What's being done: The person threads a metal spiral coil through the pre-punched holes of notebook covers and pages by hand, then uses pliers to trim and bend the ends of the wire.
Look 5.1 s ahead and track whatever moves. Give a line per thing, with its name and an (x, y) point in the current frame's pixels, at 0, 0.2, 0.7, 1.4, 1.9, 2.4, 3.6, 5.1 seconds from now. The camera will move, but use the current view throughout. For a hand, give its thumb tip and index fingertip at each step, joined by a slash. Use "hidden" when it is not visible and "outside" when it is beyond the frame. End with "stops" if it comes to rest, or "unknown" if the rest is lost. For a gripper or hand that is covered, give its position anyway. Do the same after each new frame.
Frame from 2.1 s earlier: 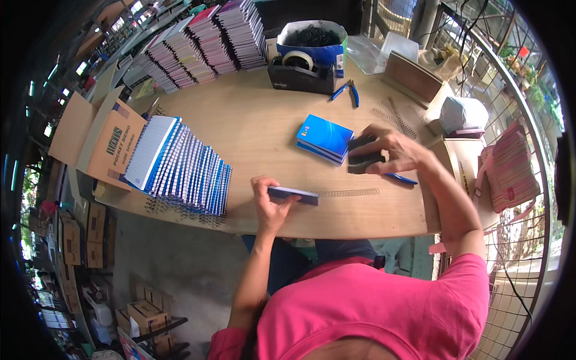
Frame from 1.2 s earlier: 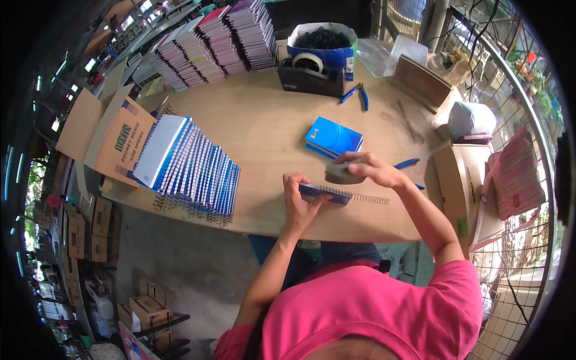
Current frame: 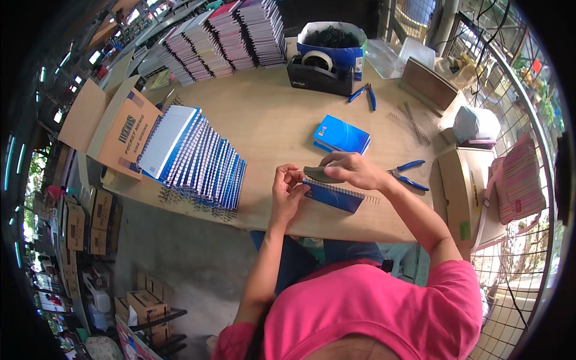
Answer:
blue pocket notebook: (333, 196) (328, 195) (326, 196) (330, 202) (314, 185) (237, 166) (167, 139) (167, 139)
blue pocket notebook: (342, 135) (342, 135) (342, 135) (342, 135) (342, 135) (342, 135) (342, 135) (328, 197)
blue-handled cutting pliers: (406, 174) (406, 174) (385, 162) (332, 175) (326, 168) (219, 97) (398, 167) (404, 172)
open white-paged spiral notebook: (167, 141) (167, 141) (167, 141) (167, 141) (167, 141) (168, 123) hidden hidden
left hand: (310, 185)/(296, 167) (307, 185)/(292, 167) (304, 184)/(283, 156) (310, 183)/(280, 156) (206, 201)/(167, 190) (130, 137)/(122, 125) (312, 133)/(299, 123) (312, 196)/(307, 192)
right hand: (330, 170)/(326, 173) (348, 175)/(346, 156) (387, 175)/(386, 151) (343, 193)/(331, 169) (333, 173)/(321, 147) (267, 111)/(251, 75) (390, 172)/(399, 158) (359, 191)/(357, 184)

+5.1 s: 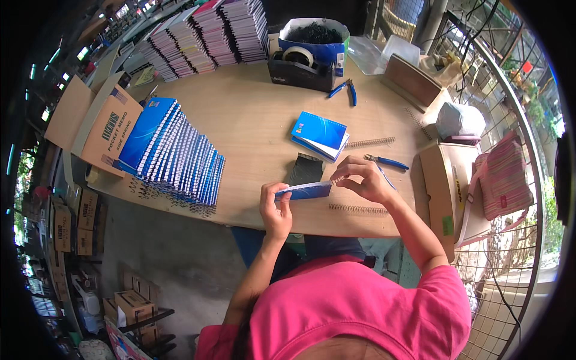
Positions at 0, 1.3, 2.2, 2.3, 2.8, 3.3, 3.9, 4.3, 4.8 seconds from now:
blue pocket notebook: (304, 191) (307, 182) (311, 182) (313, 182) (305, 187) (301, 190) (282, 192) (289, 192) (298, 192)
dark gray rubber pad: (306, 169) (306, 169) (306, 169) (306, 169) (306, 169) (306, 169) (314, 154) (326, 171) (306, 179)
metal spiral coil: (338, 182) (336, 176) hidden hidden hidden hidden (335, 193) (333, 197) (321, 194)
metal spiral coil: (358, 209) (358, 209) (366, 222) (374, 220) (372, 202) (368, 166) stops
left hand: (290, 190)/(285, 187) (290, 190)/(279, 184) (352, 229)/(357, 218) (357, 221)/(360, 211) (304, 188)/(286, 182) (302, 193)/(289, 187) (296, 194)/(268, 186) (301, 195)/(273, 184) (311, 196)/(279, 177)
right hand: (337, 186)/(335, 178) (329, 182)/(331, 171) (332, 186)/(332, 179) (335, 183)/(334, 176) (331, 184)/(328, 175) (325, 191)/(324, 181) (321, 166)/(306, 161) (321, 182)/(315, 178) (317, 179)/(311, 180)

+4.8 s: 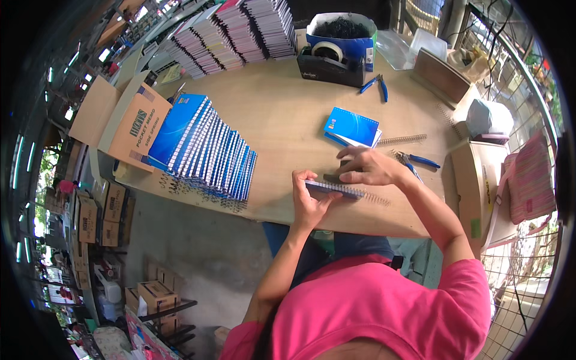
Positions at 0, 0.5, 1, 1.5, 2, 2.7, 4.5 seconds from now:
blue pocket notebook: (333, 190) (332, 193) (334, 189) (325, 195) (324, 181) (329, 184) (172, 129)
blue pocket notebook: (352, 126) (352, 126) (352, 126) (352, 126) (352, 126) (352, 126) (321, 127)
blue-handled cutting pliers: (414, 163) (414, 163) (414, 163) (416, 165) (389, 131) (329, 143) (414, 157)
metal spiral coil: (353, 192) (343, 197) (341, 183) (333, 184) (331, 168) (338, 174) hidden
left hand: (343, 193)/(311, 174) (313, 181)/(299, 163) (311, 180)/(295, 160) (301, 180)/(279, 155) (298, 168)/(274, 144) (307, 166)/(283, 140) (305, 122)/(300, 113)
right hand: (350, 176)/(343, 177) (338, 168)/(334, 172) (351, 168)/(345, 153) (417, 173)/(420, 150) (394, 142)/(393, 116) (340, 155)/(327, 141) (411, 136)/(407, 127)

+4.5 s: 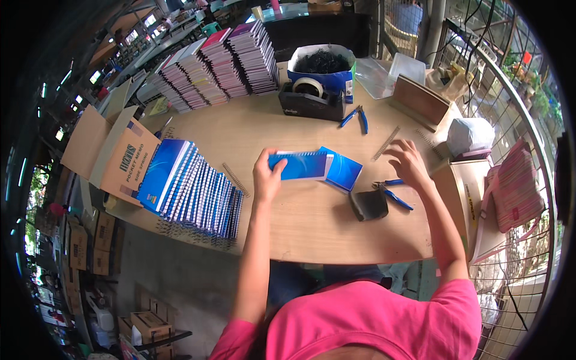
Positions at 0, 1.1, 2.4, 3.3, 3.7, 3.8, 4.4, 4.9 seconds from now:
blue pocket notebook: (301, 166) (307, 208) (311, 214) (300, 228) (320, 221) (322, 220) (326, 221) (326, 220)
dark gray rubber pad: (369, 205) (369, 205) (369, 205) (369, 205) (355, 212) (344, 212) (335, 209) (330, 202)
metal spiral coil: (386, 143) (336, 204) (335, 216) (350, 235) (366, 235) (363, 244) (353, 232) (335, 224)
left hand: (285, 162)/(280, 153) (298, 207)/(291, 202) (312, 214)/(293, 209) (311, 229)/(284, 219) (329, 223)/(303, 210) (330, 223)/(303, 210) (334, 223)/(307, 209) (303, 213)/(294, 205)
right hand: (389, 165)/(385, 157) (339, 203)/(336, 197) (334, 214)/(334, 203) (364, 197)/(383, 181) (360, 212)/(350, 208) (357, 213)/(345, 210) (344, 206)/(337, 206) (336, 198)/(329, 200)

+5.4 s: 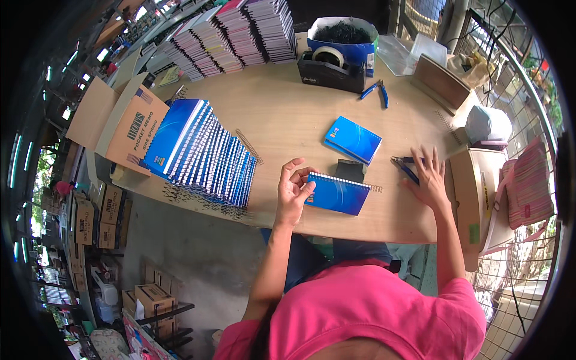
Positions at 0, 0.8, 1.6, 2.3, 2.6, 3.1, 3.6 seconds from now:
blue pocket notebook: (337, 194) (344, 199) (174, 140) (175, 134) stops
blue pocket notebook: (353, 139) (353, 139) (353, 139) (353, 139) (353, 139) (356, 138) (339, 139)
dark gray rubber pad: (350, 171) (350, 171) (350, 171) (350, 171) (350, 171) (341, 180) (398, 185)
blue-handled cutting pliers: (407, 166) (348, 161) (411, 163) stops
left hand: (316, 183)/(303, 160) (324, 181)/(305, 157) (198, 95)/(205, 94) (132, 117)/(173, 102) (101, 191)/(107, 153) (347, 129)/(333, 120) (324, 140)/(316, 120)
right hand: (404, 176)/(411, 148) (358, 171)/(342, 159) (414, 172)/(413, 154) (191, 75)/(215, 70) (254, 70)/(264, 57) (346, 195)/(346, 174) (378, 132)/(378, 116)

